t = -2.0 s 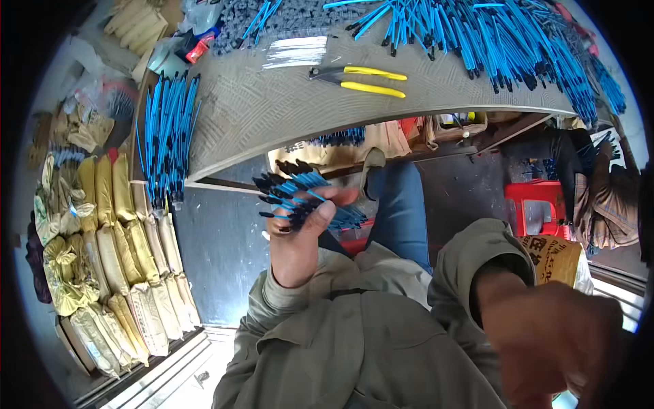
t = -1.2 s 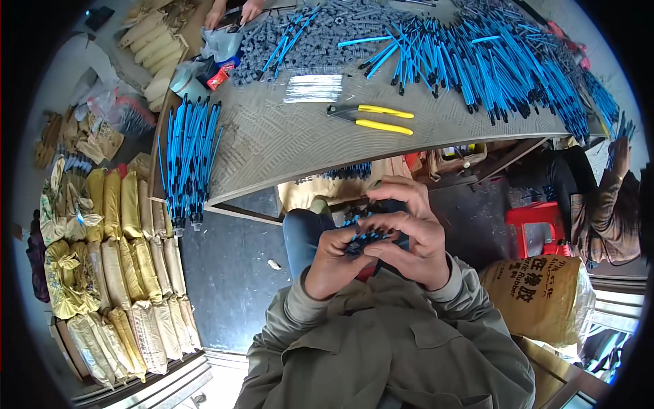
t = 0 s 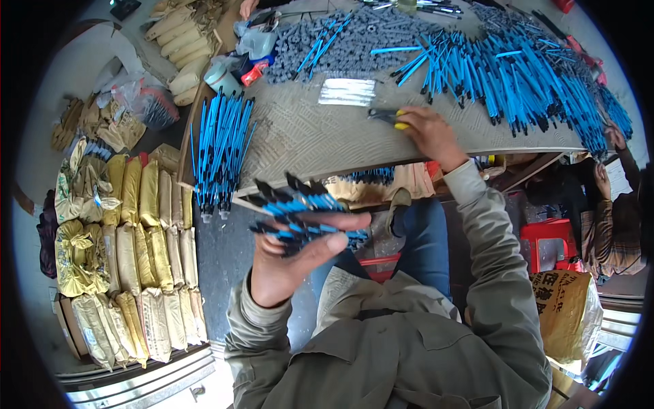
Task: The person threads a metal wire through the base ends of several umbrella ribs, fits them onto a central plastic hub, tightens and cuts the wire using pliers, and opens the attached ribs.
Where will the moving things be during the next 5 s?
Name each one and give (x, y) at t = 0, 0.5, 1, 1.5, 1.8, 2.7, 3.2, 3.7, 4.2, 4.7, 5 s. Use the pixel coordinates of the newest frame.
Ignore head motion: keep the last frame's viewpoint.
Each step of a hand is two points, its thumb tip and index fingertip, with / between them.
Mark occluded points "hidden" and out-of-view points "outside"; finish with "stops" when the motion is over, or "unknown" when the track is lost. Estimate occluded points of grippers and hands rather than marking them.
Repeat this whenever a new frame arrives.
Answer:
bundle of blue and black umbrella ribs: (309, 219) (351, 204) (335, 196) (281, 299) (297, 315) (350, 167) (348, 161) (348, 153) stops
yellow-handled pliers: (403, 119) (438, 118) stops
thin metal wire: hidden hidden hidden hidden hidden hidden (350, 81) (363, 144) (357, 140) (351, 143) (350, 143)
left hand: (347, 241)/(352, 218) (368, 168)/(377, 158) (348, 170)/(365, 149) (289, 268)/(341, 302) (292, 314)/(327, 347) (367, 190)/(374, 177) (359, 169)/(370, 159) (360, 167)/(367, 151) (354, 169)/(356, 151) (351, 170)/(348, 155) (351, 170)/(351, 157)
right hand: (407, 132)/(402, 114) (405, 209)/(334, 218) (365, 276)/(334, 266) (373, 326)/(339, 257) (392, 309)/(347, 245) (344, 97)/(351, 93) (353, 84)/(349, 75) (391, 151)/(379, 140) (384, 151)/(372, 136) (378, 156)/(367, 139) unknown

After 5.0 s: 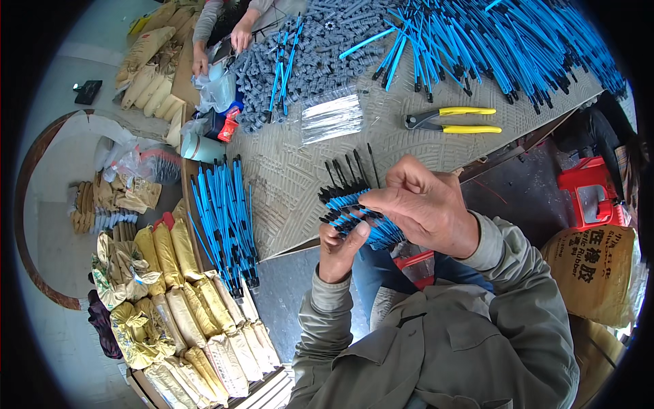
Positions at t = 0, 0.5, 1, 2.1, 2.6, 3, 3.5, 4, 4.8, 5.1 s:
thin metal wire: (350, 210) (348, 210) (345, 214) (344, 215) (356, 210) (363, 207) (347, 184) (347, 175) (352, 207) (351, 212)
left hand: (364, 227)/(359, 209) (361, 224)/(359, 205) (363, 228)/(358, 209) (367, 230)/(363, 211) (373, 232)/(370, 224) (377, 225)/(380, 204) (329, 221)/(376, 197) (336, 222)/(376, 192) (387, 223)/(385, 208) (386, 228)/(383, 206)

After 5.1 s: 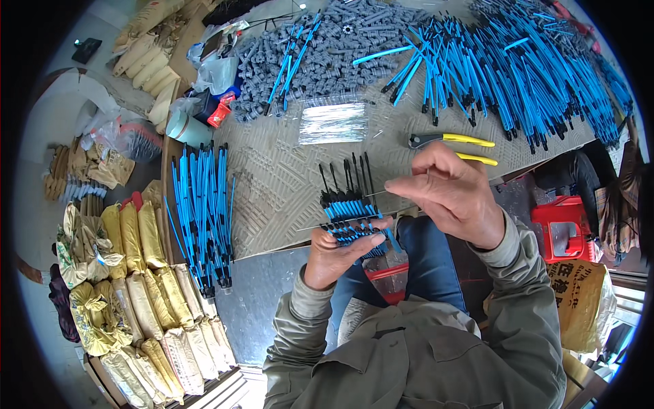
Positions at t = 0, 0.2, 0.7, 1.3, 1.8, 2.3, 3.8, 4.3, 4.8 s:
bundle of blue and black umbrella ribs: (352, 217) (351, 215) (350, 215) (350, 215) (349, 216) (348, 216) (346, 223) (343, 227) (342, 229)
thin metal wire: (345, 222) (345, 220) (343, 222) (344, 220) (342, 225) (339, 227) (338, 240) stops
thin metal wire: (382, 192) (377, 194) (371, 200) (365, 202) (368, 196) (362, 197) (342, 210) (339, 212) (333, 213)
left hand: (379, 242)/(379, 221) (377, 242)/(378, 220) (377, 243)/(378, 222) (376, 243)/(378, 221) (374, 242)/(370, 213) (373, 243)/(368, 211) (370, 252)/(373, 234) (375, 253)/(379, 234) (372, 253)/(374, 237)
right hand: (415, 199)/(397, 189) (413, 202)/(392, 190) (411, 204)/(388, 196) (402, 203)/(381, 193) (394, 204)/(362, 194) (386, 198)/(366, 192) (356, 222)/(342, 205) (355, 219)/(341, 205) (344, 222)/(326, 207)

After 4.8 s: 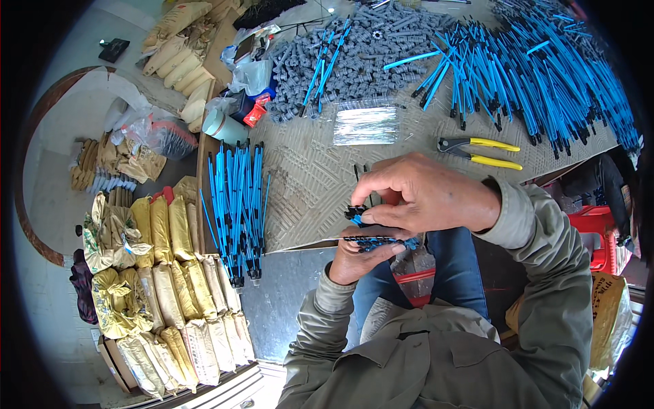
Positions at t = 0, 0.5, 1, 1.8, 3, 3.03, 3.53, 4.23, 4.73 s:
bundle of blue and black umbrella ribs: (372, 225) (370, 224) (365, 233) (369, 246) (382, 216) (381, 216) (387, 230) (387, 230) (384, 222)
thin metal wire: (368, 238) (362, 232) (353, 239) (363, 250) (381, 229) (381, 230) (377, 272) (380, 254) (384, 240)
thin metal wire: (365, 209) (363, 211) (358, 220) (360, 234) (383, 201) (382, 202) (392, 244) (387, 230) hidden
left hand: (399, 251)/(402, 235) (387, 254)/(390, 235) (383, 259)/(389, 241) (385, 264)/(385, 250) (404, 243)/(406, 224) (403, 244)/(407, 225) (399, 267)/(410, 252) (398, 264)/(407, 239) (398, 253)/(404, 240)
right hand: (374, 218)/(359, 203) (373, 220)/(353, 210) (364, 230)/(345, 219) (361, 245)/(352, 233) (411, 204)/(397, 180) (407, 208)/(391, 181) (394, 234)/(367, 209) (393, 223)/(369, 195) (388, 216)/(367, 192)

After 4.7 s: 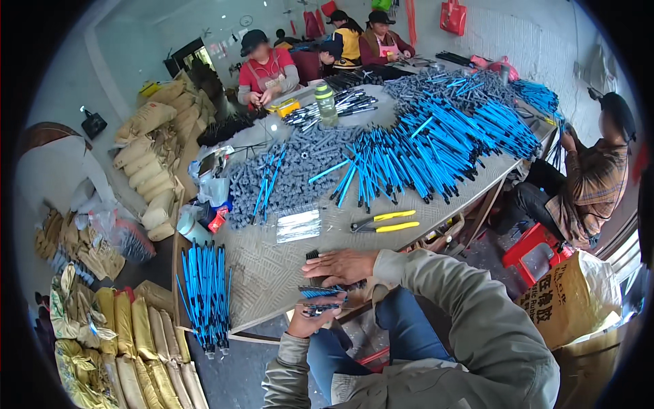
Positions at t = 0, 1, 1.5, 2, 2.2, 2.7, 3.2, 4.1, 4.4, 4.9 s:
bundle of blue and black umbrella ribs: (322, 292) (329, 293) (337, 296) (331, 291) (330, 295) (338, 298) (337, 290) (331, 300) stops
left hand: (337, 312)/(339, 302) (342, 323)/(344, 299) (330, 334)/(330, 311) (319, 348)/(304, 310) (310, 357)/(296, 319) (313, 334)/(306, 286) (327, 319)/(331, 275) (336, 323)/(340, 278) (337, 323)/(340, 277) (334, 315)/(337, 277)
right hand: (324, 289)/(306, 275) (324, 285)/(307, 272) (322, 285)/(306, 273) (320, 281)/(303, 269) (322, 282)/(305, 271) (316, 286)/(300, 265) (317, 270)/(302, 248) (360, 321)/(353, 309) (356, 308)/(344, 298) (347, 315)/(342, 305)

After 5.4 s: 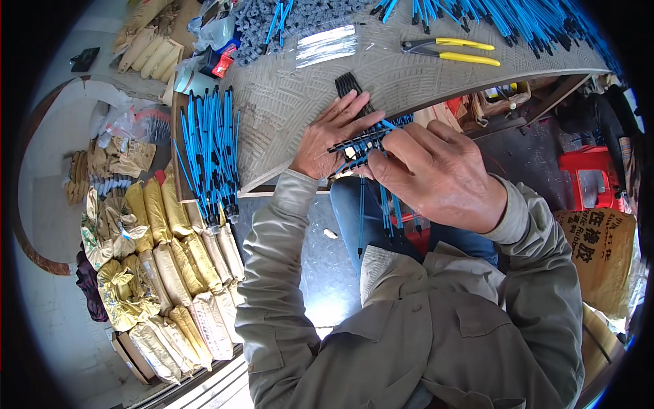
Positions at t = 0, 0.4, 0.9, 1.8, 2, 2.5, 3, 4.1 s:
bundle of blue and black umbrella ribs: (368, 144) (366, 144) (365, 144) (365, 143) (365, 144) (365, 144) (362, 137) (382, 138)
thin metal wire: (363, 139) (364, 139) (364, 139) (367, 137) (367, 137) (368, 133) hidden (386, 127)
right hand: (391, 172)/(385, 156) (389, 174)/(380, 159) (386, 176)/(370, 161) (399, 174)/(376, 158) (395, 173)/(372, 159) (391, 174)/(367, 161) (364, 174)/(334, 152) (333, 37)/(340, 36)

